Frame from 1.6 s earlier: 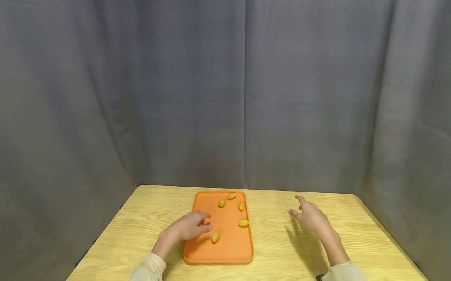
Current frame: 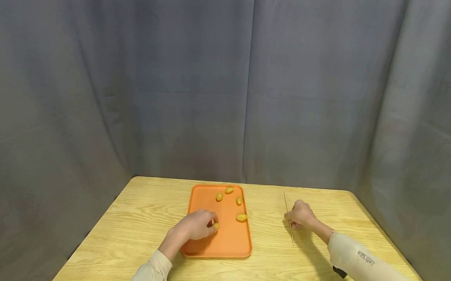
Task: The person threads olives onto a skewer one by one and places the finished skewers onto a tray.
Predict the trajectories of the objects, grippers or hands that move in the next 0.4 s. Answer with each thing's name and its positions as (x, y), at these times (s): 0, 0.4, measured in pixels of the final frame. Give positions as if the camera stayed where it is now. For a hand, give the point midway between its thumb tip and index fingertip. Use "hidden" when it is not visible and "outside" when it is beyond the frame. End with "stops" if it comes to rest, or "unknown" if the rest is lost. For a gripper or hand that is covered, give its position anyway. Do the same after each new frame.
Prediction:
yellow-green olive: (216, 227) (217, 214)
left hand: (219, 222) (220, 210)

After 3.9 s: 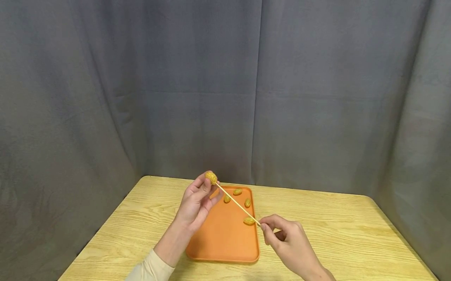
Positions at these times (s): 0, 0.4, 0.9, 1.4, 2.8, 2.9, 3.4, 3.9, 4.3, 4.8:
thin wooden skewer: (244, 209) (244, 211) (243, 213) (243, 214) (236, 197) (236, 196) (235, 196) (241, 193) (242, 193) (248, 185)
yellow-green olive: (211, 177) (212, 180) (216, 182) (221, 187) (224, 187) (222, 185) (234, 195) (248, 208) (250, 209) (259, 204)
left hand: (213, 176) (216, 178) (220, 181) (225, 183) (229, 186) (227, 184) (238, 193) (250, 204) (252, 205) (251, 200)
right hand: (258, 221) (257, 222) (255, 224) (254, 224) (260, 217) (262, 218) (259, 220) (254, 221) (255, 219) (263, 214)

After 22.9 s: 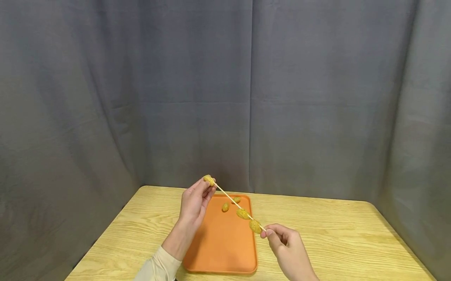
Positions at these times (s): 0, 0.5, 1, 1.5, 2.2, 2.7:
yellow-green olive: hidden (213, 183) (221, 188) (225, 192) (235, 199) (239, 202)

